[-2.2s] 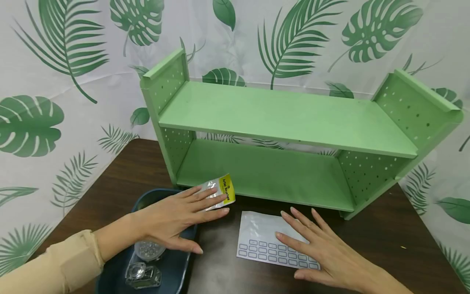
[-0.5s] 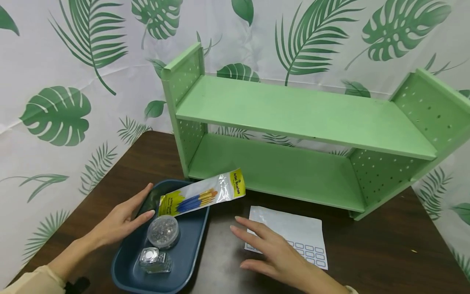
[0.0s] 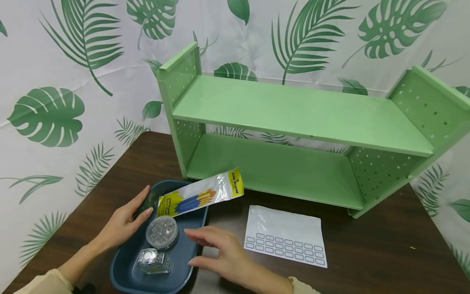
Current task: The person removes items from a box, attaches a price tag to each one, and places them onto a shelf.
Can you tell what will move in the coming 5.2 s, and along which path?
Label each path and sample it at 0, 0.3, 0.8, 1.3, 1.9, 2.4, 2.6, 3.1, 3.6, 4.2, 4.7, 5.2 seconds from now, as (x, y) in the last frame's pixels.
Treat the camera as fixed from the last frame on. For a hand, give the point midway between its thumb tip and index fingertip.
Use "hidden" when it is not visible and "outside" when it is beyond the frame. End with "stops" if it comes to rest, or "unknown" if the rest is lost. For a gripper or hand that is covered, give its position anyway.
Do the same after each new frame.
clear glass perfume bottle: (154, 261) (154, 261) (154, 261) (153, 261) (156, 256) (160, 247) (178, 239) (260, 236) (282, 259) (288, 263) stops
right hand: (189, 248) (172, 246) (154, 250) (149, 256) (153, 251) (163, 239) (185, 231) (270, 229) (294, 252) (298, 257) stops

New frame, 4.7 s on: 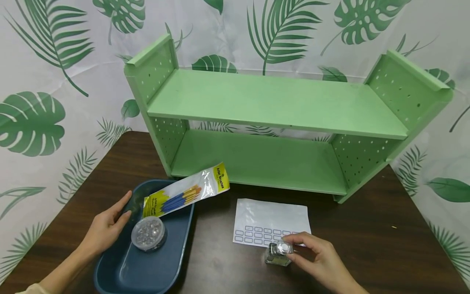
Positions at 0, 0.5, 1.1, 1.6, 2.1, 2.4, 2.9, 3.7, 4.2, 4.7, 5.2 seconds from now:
left hand: (133, 200) (133, 200) (133, 200) (133, 200) (134, 200) (134, 200) (139, 185) (233, 216) (235, 216) (241, 220) (240, 220)
right hand: (287, 249) (288, 249) (307, 215) (308, 210) stops

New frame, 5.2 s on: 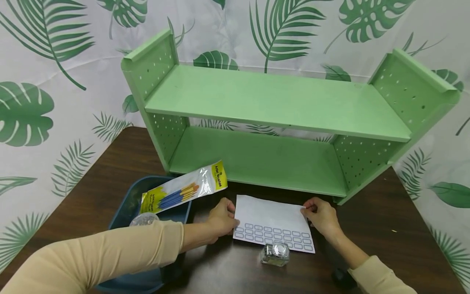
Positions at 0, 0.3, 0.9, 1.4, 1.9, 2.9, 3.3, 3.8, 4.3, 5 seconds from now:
left hand: (239, 219) (244, 224) (249, 224) (250, 223) (250, 225) (253, 222) (253, 221) (254, 222) (254, 220) (248, 215)

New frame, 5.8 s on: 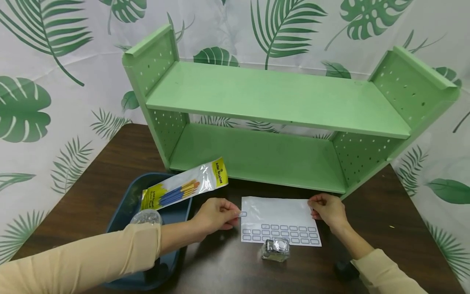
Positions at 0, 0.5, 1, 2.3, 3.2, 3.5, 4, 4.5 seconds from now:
small blue-bordered price sticker: (243, 214) (246, 221) (250, 226) (278, 247) (277, 264) (278, 263) (278, 259) (278, 258)
left hand: (241, 214) (243, 221) (248, 226) (276, 246) (274, 264) (274, 263) (275, 259) (275, 258)
right hand: (312, 201) (313, 201) (316, 202) (288, 248) (284, 264) (285, 264) (285, 260) (286, 259)

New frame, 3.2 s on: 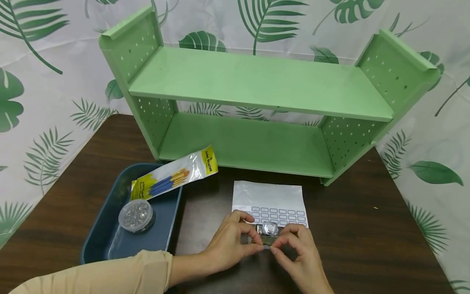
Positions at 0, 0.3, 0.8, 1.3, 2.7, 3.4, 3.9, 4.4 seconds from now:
left hand: (263, 248) (264, 247) (264, 243) (265, 242) (265, 242) (263, 240) (261, 237) (255, 230)
right hand: (273, 247) (274, 248) (274, 244) (275, 242) (276, 236) stops

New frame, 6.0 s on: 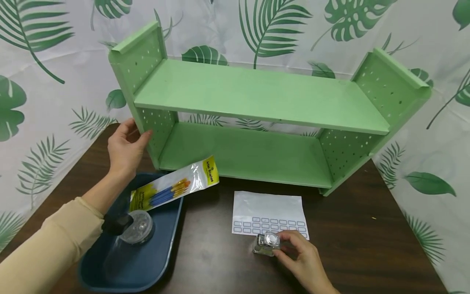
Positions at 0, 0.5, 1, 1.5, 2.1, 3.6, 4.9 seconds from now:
clear glass perfume bottle: (267, 244) (267, 245) (266, 244) (264, 243) (265, 201) (214, 82) (214, 80)
right hand: (277, 247) (277, 246) (276, 245) (273, 243) (278, 200) (226, 74) (224, 70)

